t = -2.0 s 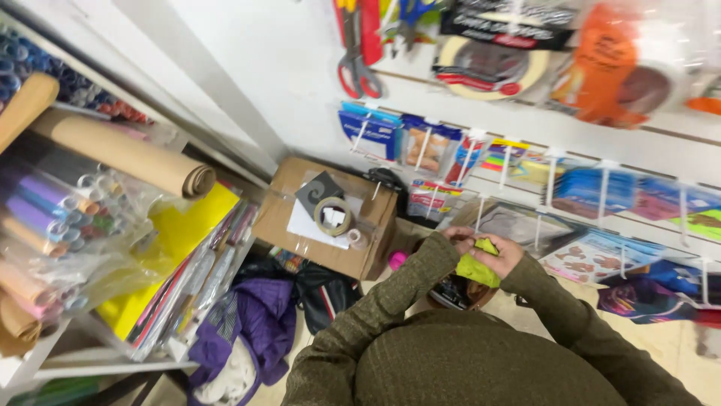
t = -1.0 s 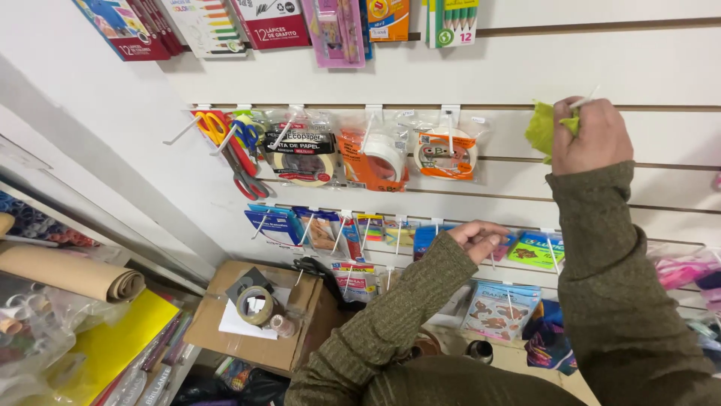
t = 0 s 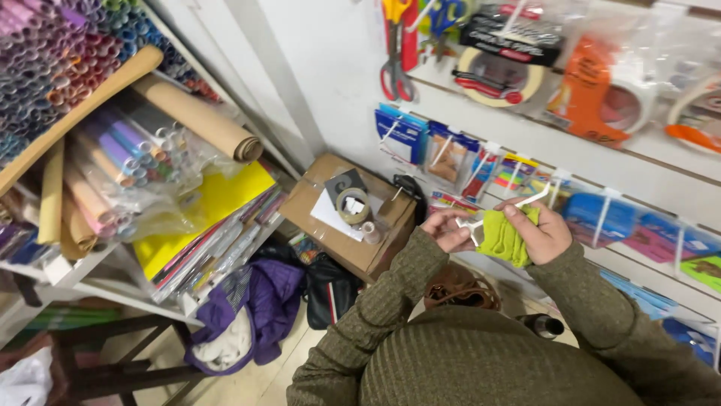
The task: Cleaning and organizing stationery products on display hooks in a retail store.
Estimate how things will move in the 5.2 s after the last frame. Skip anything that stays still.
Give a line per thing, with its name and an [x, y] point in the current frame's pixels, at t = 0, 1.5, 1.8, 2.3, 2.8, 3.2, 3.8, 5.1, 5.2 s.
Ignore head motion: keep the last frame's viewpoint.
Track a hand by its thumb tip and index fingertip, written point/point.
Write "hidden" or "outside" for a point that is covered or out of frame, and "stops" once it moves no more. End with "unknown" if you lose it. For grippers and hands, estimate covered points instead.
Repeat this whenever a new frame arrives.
yellow-green cleaning cloth: [506, 236] [410, 239] [474, 236] [699, 175] outside outside [683, 247] [391, 219] [387, 217]
small tape roll in orange-trimmed bag: [699, 116] [699, 116] [699, 116] [699, 116] outside outside [704, 187] [364, 195] [362, 195]
left hand: [469, 229]/[466, 206] [379, 197]/[377, 191] [455, 184]/[462, 183] [637, 189]/[649, 179] outside outside [631, 208]/[630, 165] [366, 213]/[356, 211] [364, 211]/[356, 208]
right hand: [505, 206]/[499, 204] [405, 225]/[407, 219] [467, 222]/[469, 214] [720, 161]/outside outside outside [700, 233]/outside [384, 207]/[392, 199] [380, 206]/[387, 196]

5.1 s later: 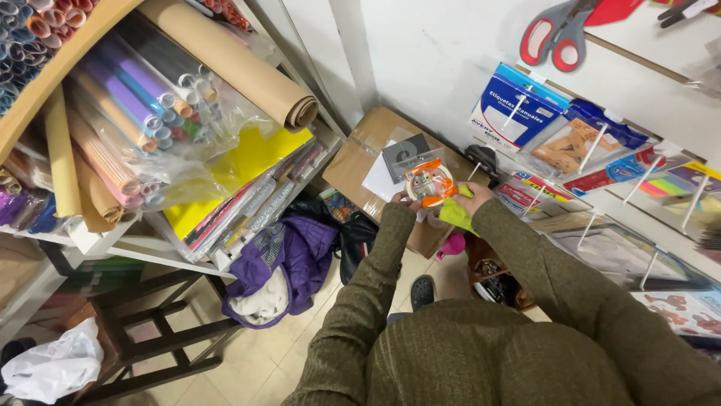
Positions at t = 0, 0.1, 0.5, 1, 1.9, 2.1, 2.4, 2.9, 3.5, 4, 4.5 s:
yellow-green cleaning cloth: [456, 211] [452, 209] [479, 206] [648, 286] outside outside outside [666, 280] [454, 231] [464, 209] [683, 225]
white tape roll in orange pack: outside outside outside outside outside outside outside [632, 215] [427, 193] [426, 177] [415, 177]
left hand: [423, 198]/[408, 190] [420, 194]/[407, 187] [421, 187]/[405, 176] [605, 226]/[605, 204] outside outside outside [599, 230]/[574, 178] [426, 208]/[402, 185] [403, 162]/[408, 182] [603, 180]/[622, 155]
right hand: [450, 196]/[459, 185] [445, 195]/[453, 180] [472, 193]/[481, 175] [648, 266]/[654, 251] outside outside outside [674, 255]/[709, 232] [445, 220]/[454, 195] [456, 199]/[467, 174] [696, 212]/[711, 200]

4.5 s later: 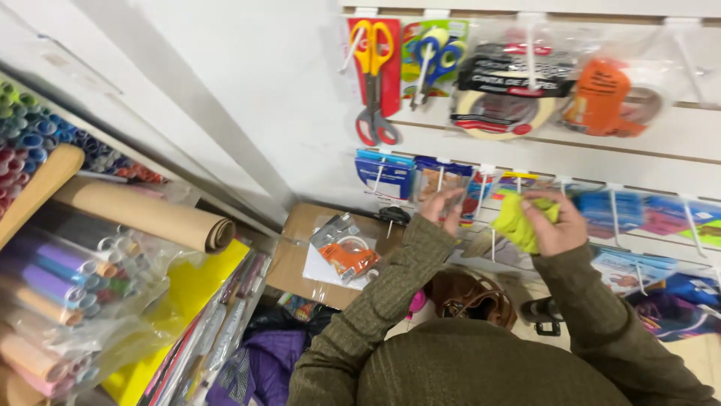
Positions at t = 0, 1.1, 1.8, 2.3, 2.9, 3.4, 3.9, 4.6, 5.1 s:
yellow-green cleaning cloth: [520, 219] [660, 201] [484, 268] [382, 287] [402, 279] [509, 252] [666, 135] [591, 189] [470, 320]
white display hook: [685, 47] [685, 47] [685, 47] [685, 47] [685, 47] [685, 47] [685, 47] [648, 147] [459, 294]
white tape roll in orange pack: [617, 98] [653, 140] [437, 237] [346, 267] [347, 256] [358, 265] stops
left hand: [459, 207]/[460, 186] [603, 172]/[591, 140] [423, 246]/[412, 232] [351, 283]/[343, 275] [346, 263]/[331, 250] [487, 221]/[488, 204] [648, 128]/[669, 88] [528, 245]/[526, 225] [446, 320]/[438, 310]
right hand: [522, 207]/[526, 196] [654, 179]/[678, 158] [476, 251]/[486, 234] [372, 278]/[375, 259] [389, 271]/[387, 251] [503, 240]/[508, 225] [658, 117]/[706, 75] [609, 146]/[620, 169] [459, 304]/[455, 299]

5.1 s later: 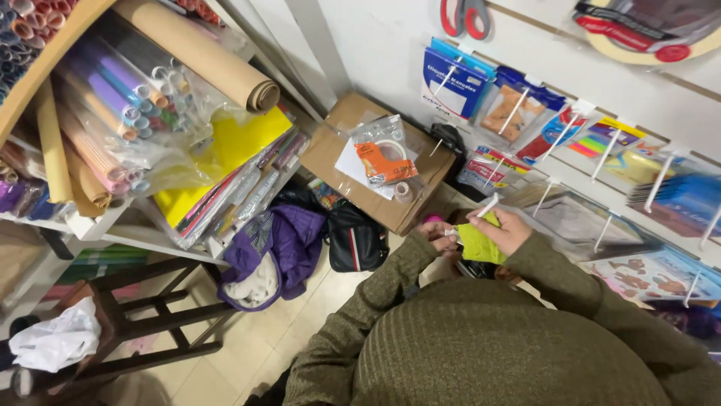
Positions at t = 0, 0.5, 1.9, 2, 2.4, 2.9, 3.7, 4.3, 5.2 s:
yellow-green cleaning cloth: [481, 240] [448, 248] [471, 219] [495, 218] [681, 229] outside [554, 242] [474, 258] [435, 207]
white display hook: outside outside outside outside outside outside [561, 205] [446, 220] hidden
white display hook: [481, 212] [436, 213] hidden hidden hidden hidden hidden hidden hidden
left hand: [455, 235]/[451, 226] [435, 228]/[433, 235] [470, 216]/[469, 214] [485, 211]/[484, 207] [657, 195]/[670, 187] outside [573, 206]/[568, 202] [437, 221]/[435, 222] [434, 229]/[437, 225]
right hand: [476, 222]/[474, 217] [442, 242]/[438, 229] [465, 209]/[466, 198] [489, 205]/[492, 194] [679, 216]/[697, 199] outside [554, 229]/[554, 213] [466, 247]/[465, 239] [430, 195]/[436, 188]

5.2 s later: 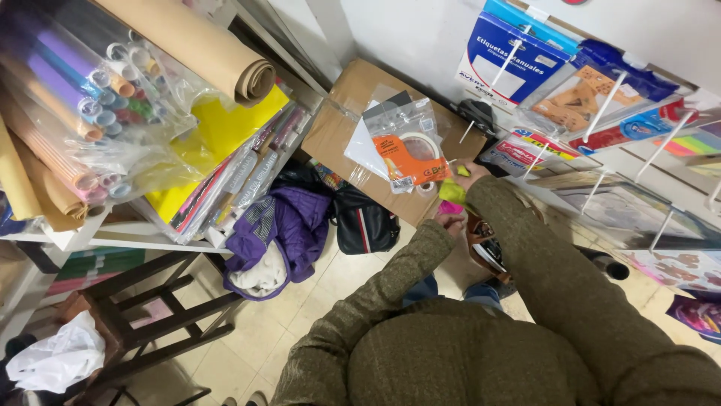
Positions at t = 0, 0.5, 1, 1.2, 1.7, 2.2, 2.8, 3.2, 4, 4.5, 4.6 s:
yellow-green cleaning cloth: [454, 188] [505, 207] [651, 159] outside outside outside outside outside [557, 230] [455, 167] [459, 175]
Ecopaper masking tape pack: outside outside outside outside outside outside outside outside [505, 190] [415, 134] [416, 138]
left hand: [457, 220]/[460, 214] [496, 203]/[497, 195] [634, 76]/[637, 28] outside outside outside outside outside [485, 215]/[468, 202] [415, 181]/[385, 149] [413, 167]/[388, 144]
right hand: [448, 175]/[455, 165] [493, 191]/[497, 181] [652, 140]/[674, 116] outside outside outside outside outside [545, 209]/[559, 175] [441, 157]/[452, 132] [447, 162]/[458, 133]

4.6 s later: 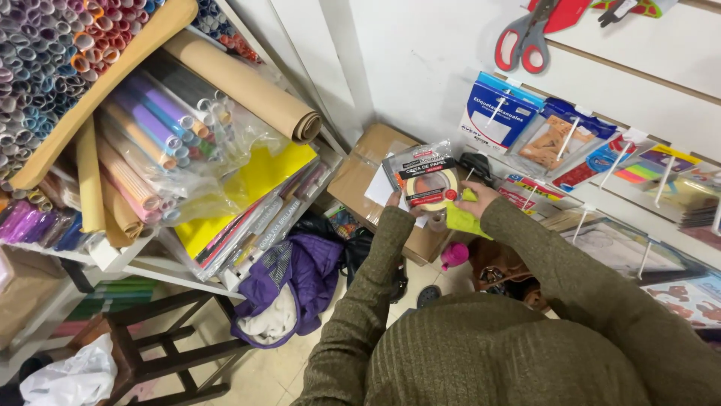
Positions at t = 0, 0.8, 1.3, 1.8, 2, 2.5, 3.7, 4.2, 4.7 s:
yellow-green cleaning cloth: [465, 215] [490, 223] [489, 226] [509, 229] [606, 205] outside [513, 233] [446, 185] [482, 196]
Ecopaper masking tape pack: [428, 182] [412, 165] [410, 161] [412, 157] [409, 159] [409, 159] [409, 159] hidden hidden
Ecopaper masking tape pack: outside outside outside outside outside outside [463, 190] [413, 156] [405, 149]
left hand: [425, 205]/[404, 188] [420, 192]/[403, 161] [426, 189]/[400, 162] [443, 174]/[423, 145] [528, 150]/[521, 116] outside [450, 203]/[437, 192] [394, 159]/[395, 168] [435, 163]/[420, 136]
right hand: [454, 203]/[464, 182] [480, 213]/[484, 199] [480, 217]/[481, 202] [499, 220]/[501, 200] [597, 192]/[607, 176] outside [501, 217]/[507, 195] [435, 176]/[442, 158] [469, 185]/[473, 166]

